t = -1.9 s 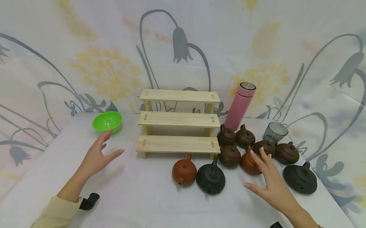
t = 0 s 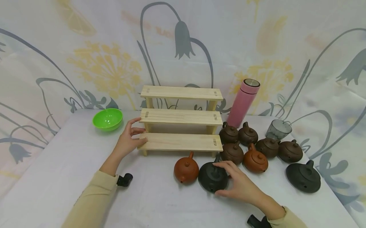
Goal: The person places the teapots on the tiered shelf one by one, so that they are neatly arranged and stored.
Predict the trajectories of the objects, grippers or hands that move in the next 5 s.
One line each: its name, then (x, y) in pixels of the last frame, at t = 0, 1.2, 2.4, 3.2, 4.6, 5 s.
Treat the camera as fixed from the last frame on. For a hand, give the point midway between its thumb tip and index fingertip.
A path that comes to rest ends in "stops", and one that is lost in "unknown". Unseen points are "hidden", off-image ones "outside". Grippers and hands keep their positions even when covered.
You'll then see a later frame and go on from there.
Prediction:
black clay teapot: (213, 177) (217, 176) (194, 130) (173, 100) (163, 88) (163, 88)
left hand: (146, 128) (146, 115) stops
right hand: (214, 177) (217, 176) (195, 129) (173, 99) (172, 89) (184, 102)

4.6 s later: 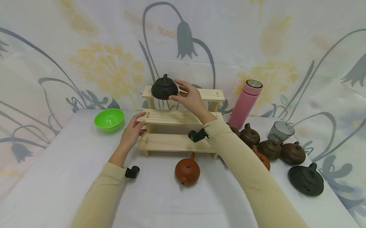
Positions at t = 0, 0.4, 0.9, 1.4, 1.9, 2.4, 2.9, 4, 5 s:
round red clay teapot: (188, 172) (188, 172) (188, 172) (188, 172) (188, 172) (188, 172) (188, 171) (190, 156) (190, 104)
right hand: (174, 90) (186, 102) (193, 129) (196, 151) (194, 169) (191, 170) (187, 169) (192, 154) (192, 101)

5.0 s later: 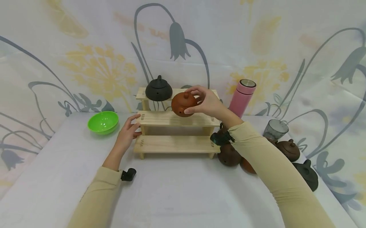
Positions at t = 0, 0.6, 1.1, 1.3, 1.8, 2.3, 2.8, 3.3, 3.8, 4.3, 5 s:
round red clay teapot: (184, 104) (184, 90) stops
brown clay teapot: (229, 155) (229, 155) (229, 155) (229, 155) (229, 155) (229, 155) (229, 155) (229, 155) (230, 155) (230, 157) (230, 168)
right hand: (187, 102) (187, 86) (192, 87) (198, 90) (214, 103) (221, 119) (225, 133) (229, 147) (226, 155) (225, 157) (227, 171)

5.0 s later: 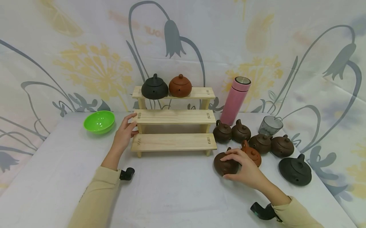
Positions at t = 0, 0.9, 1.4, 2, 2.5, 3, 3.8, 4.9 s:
brown clay teapot: (226, 164) (225, 164) (225, 149) (220, 126) (215, 107) (209, 95) (203, 87) (203, 87)
right hand: (223, 168) (223, 164) (225, 150) (219, 125) (214, 105) (208, 93) (206, 84) (222, 102)

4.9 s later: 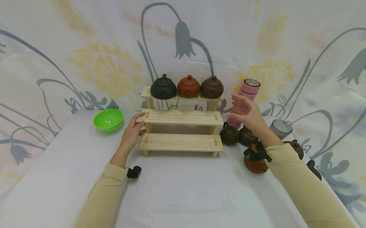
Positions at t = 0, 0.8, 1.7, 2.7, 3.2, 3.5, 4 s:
squat red clay teapot: (256, 162) (256, 162) (256, 161) (244, 159) (239, 160) (239, 158) (235, 146)
right hand: (230, 104) (243, 131) (257, 153) (243, 158) (238, 160) (236, 156) (235, 144)

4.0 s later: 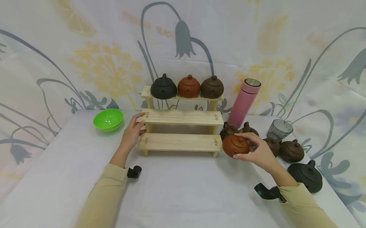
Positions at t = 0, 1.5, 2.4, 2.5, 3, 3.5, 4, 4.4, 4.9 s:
squat red clay teapot: (236, 146) (177, 124) (165, 116) stops
right hand: (235, 144) (178, 122) (169, 116) (169, 116) (171, 116) (192, 118) (209, 122) (221, 127) (232, 133)

